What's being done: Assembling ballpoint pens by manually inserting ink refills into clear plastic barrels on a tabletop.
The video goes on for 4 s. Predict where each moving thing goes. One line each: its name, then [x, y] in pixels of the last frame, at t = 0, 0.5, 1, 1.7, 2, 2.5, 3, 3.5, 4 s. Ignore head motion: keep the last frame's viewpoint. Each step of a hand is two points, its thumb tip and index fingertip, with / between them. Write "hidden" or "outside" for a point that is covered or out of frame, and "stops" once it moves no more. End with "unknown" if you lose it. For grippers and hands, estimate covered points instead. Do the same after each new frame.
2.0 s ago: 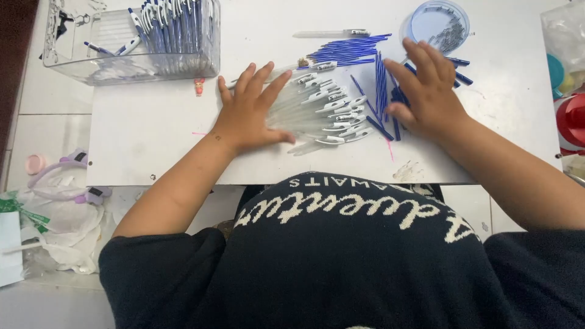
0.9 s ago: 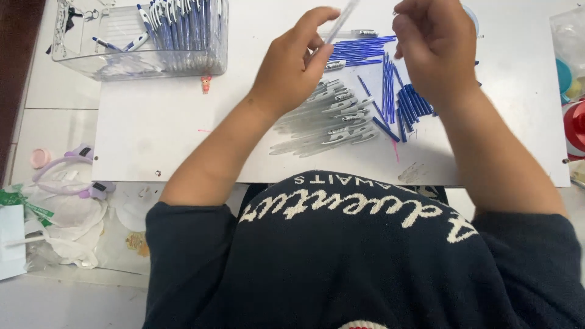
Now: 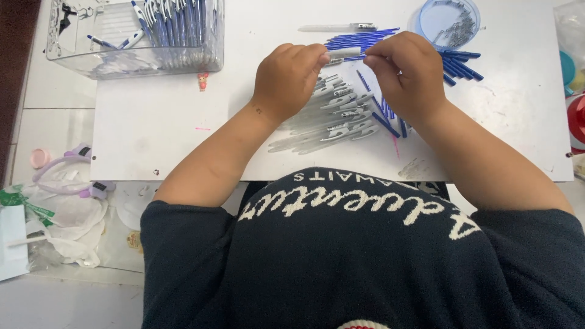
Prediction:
clear pen barrel with white clip: [329, 57] [330, 61] [317, 37] [309, 38] [309, 40] [309, 37] [310, 36] [314, 39] [327, 52]
thin blue ink refill: hidden hidden hidden hidden hidden [362, 30] [344, 16] hidden hidden
left hand: [322, 56]/[318, 62] [324, 64]/[320, 69] [308, 43]/[307, 49] [306, 47]/[303, 41] [307, 48]/[305, 44] [301, 45]/[306, 42] [308, 44]/[309, 41] [311, 47]/[311, 43] [322, 58]/[328, 50]
right hand: [368, 55]/[370, 56] [373, 50]/[373, 56] [368, 62]/[362, 50] [374, 59]/[373, 55] [376, 61]/[374, 60] [399, 29]/[396, 33] [402, 14]/outside [418, 48]/[417, 53] [374, 49]/[372, 52]

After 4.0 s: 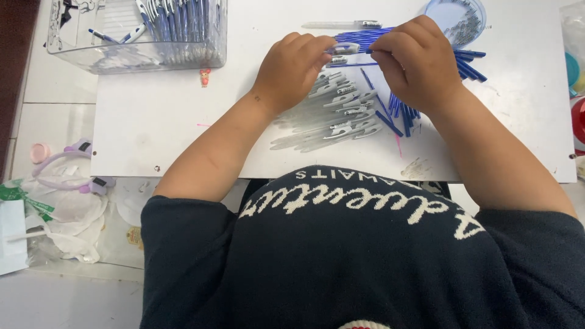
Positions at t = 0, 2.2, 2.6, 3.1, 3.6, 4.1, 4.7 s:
clear pen barrel with white clip: [319, 61] [319, 61] [315, 61] [316, 60] [306, 65] [327, 58] [332, 66]
thin blue ink refill: [356, 65] [356, 65] [356, 65] [356, 65] [356, 65] [356, 65] [364, 48]
left hand: [327, 56]/[333, 47] outside/[244, 7] [310, 74]/[309, 65] [304, 66]/[310, 61] [305, 74]/[301, 65] [318, 63]/[318, 64] [325, 68]/[325, 67]
right hand: [379, 47]/[377, 50] [450, 20]/[466, 28] [448, 27]/[456, 47] [448, 19]/[446, 30] [405, 28]/[402, 31] [373, 54]/[369, 53] [359, 66]/[366, 53]

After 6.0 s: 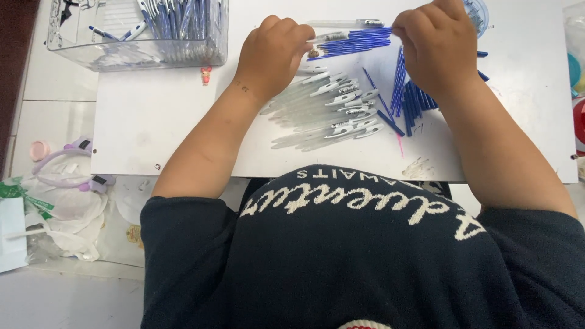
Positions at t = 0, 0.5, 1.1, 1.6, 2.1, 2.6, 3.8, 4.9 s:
clear pen barrel with white clip: [315, 39] [310, 23] [318, 32] [331, 45] [332, 45] [334, 55] [332, 45] [340, 62]
thin blue ink refill: [367, 32] [314, 19] hidden hidden hidden hidden hidden hidden
dark blue pen plunger: hidden hidden hidden [372, 42] [372, 45] [370, 56] [374, 42] hidden
left hand: [304, 44]/[307, 41] [300, 34]/[302, 31] [309, 42]/[308, 42] [321, 53]/[325, 45] [319, 50]/[326, 45] [325, 57]/[328, 56] [323, 49]/[318, 53] [334, 66]/[336, 61]
right hand: [401, 18]/[400, 29] [439, 2]/[441, 9] [407, 65]/[414, 63] [382, 45]/[380, 41] [381, 50]/[378, 44] [368, 60]/[371, 57] [392, 38]/[385, 35] [376, 57]/[363, 45]

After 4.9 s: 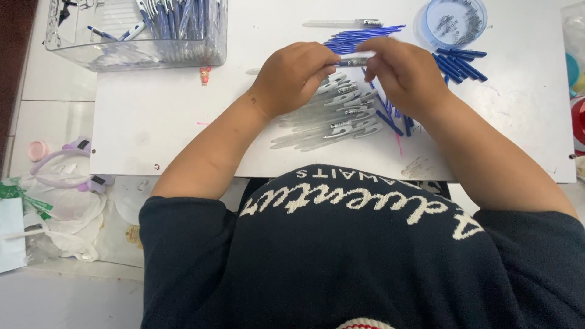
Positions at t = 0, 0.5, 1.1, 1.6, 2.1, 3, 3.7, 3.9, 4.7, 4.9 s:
clear pen barrel with white clip: [340, 63] [337, 45] hidden hidden hidden hidden hidden hidden hidden hidden
clear pen barrel with white clip: [291, 71] [291, 71] [291, 71] [291, 71] [291, 71] [302, 48] [302, 51] [303, 50] [327, 59] [327, 60]
left hand: [334, 67]/[336, 62] [322, 49]/[326, 47] outside outside/[177, 13] [269, 17]/[257, 10] [298, 52]/[295, 53] [298, 53]/[295, 55] [299, 53]/[296, 53] [309, 66]/[330, 57] [309, 66]/[329, 55]
right hand: [375, 58]/[363, 46] [379, 48]/[376, 49] [420, 17]/[419, 17] [423, 10]/[427, 14] outside/[465, 3] outside [455, 14]/[464, 35] [441, 18]/[438, 7] [368, 56]/[369, 51] [366, 56]/[367, 55]

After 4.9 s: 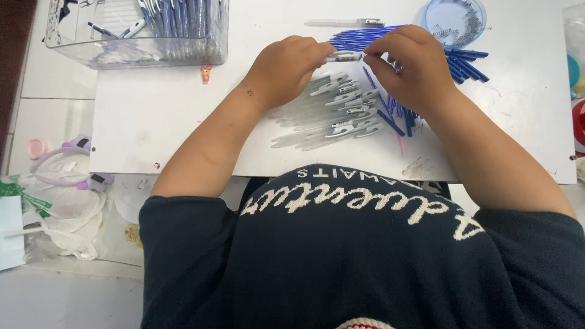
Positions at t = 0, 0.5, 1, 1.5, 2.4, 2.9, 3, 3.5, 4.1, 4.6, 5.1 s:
clear pen barrel with white clip: [329, 58] [332, 60] [312, 27] [312, 27] [316, 36] [305, 20] [308, 23] [314, 32] [329, 50] [338, 58] [335, 58]
thin blue ink refill: hidden hidden hidden [365, 26] [366, 29] [309, 18] hidden hidden hidden hidden hidden
left hand: [310, 64]/[330, 53] [330, 74]/[335, 56] [299, 38]/[305, 35] [299, 38]/[305, 35] [305, 43]/[314, 34] [298, 31]/[297, 27] [301, 33]/[298, 30] [308, 40]/[305, 38] [323, 57]/[324, 50] [330, 62]/[333, 55] [328, 63]/[332, 54]
right hand: [367, 55]/[368, 54] [366, 56]/[365, 52] [375, 55]/[370, 47] [395, 29]/[391, 35] [400, 17]/[395, 23] [427, 15]/[438, 19] [425, 37]/[434, 34] [416, 43]/[425, 48] [379, 49]/[379, 38] [371, 60]/[377, 44] [375, 58]/[375, 64]

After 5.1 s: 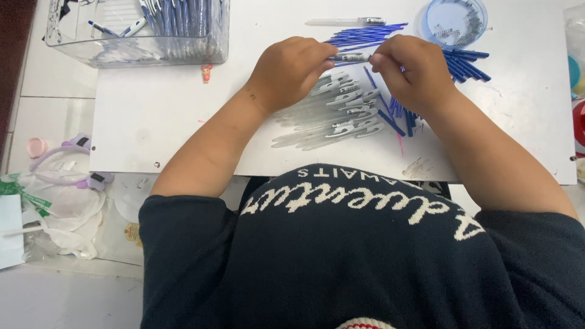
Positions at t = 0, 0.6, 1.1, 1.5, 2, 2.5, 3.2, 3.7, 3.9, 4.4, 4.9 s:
clear pen barrel with white clip: hidden [292, 86] [292, 86] [309, 73] [313, 73] [329, 60] [338, 63] [309, 30] [309, 30] [311, 32] [315, 37]
thin blue ink refill: [365, 58] [365, 58] [365, 58] [365, 58] [365, 58] hidden hidden [360, 61] [360, 59] [366, 29] [365, 34]
left hand: [330, 63]/[334, 54] [247, 7]/outside [293, 32]/[286, 31] [316, 86]/[301, 79] [315, 81]/[314, 73] [324, 59]/[323, 59] [331, 65]/[333, 63] [313, 37]/[313, 30] [312, 36]/[315, 31] [309, 39]/[312, 35] [307, 47]/[317, 35]
right hand: [377, 57]/[377, 64] outside [446, 27]/[450, 21] [469, 33]/[460, 37] [441, 9]/[439, 15] [367, 60]/[363, 58] [367, 59]/[360, 45] [377, 62]/[372, 60] [380, 56]/[373, 55] [403, 34]/[397, 42] [399, 31]/[392, 35]

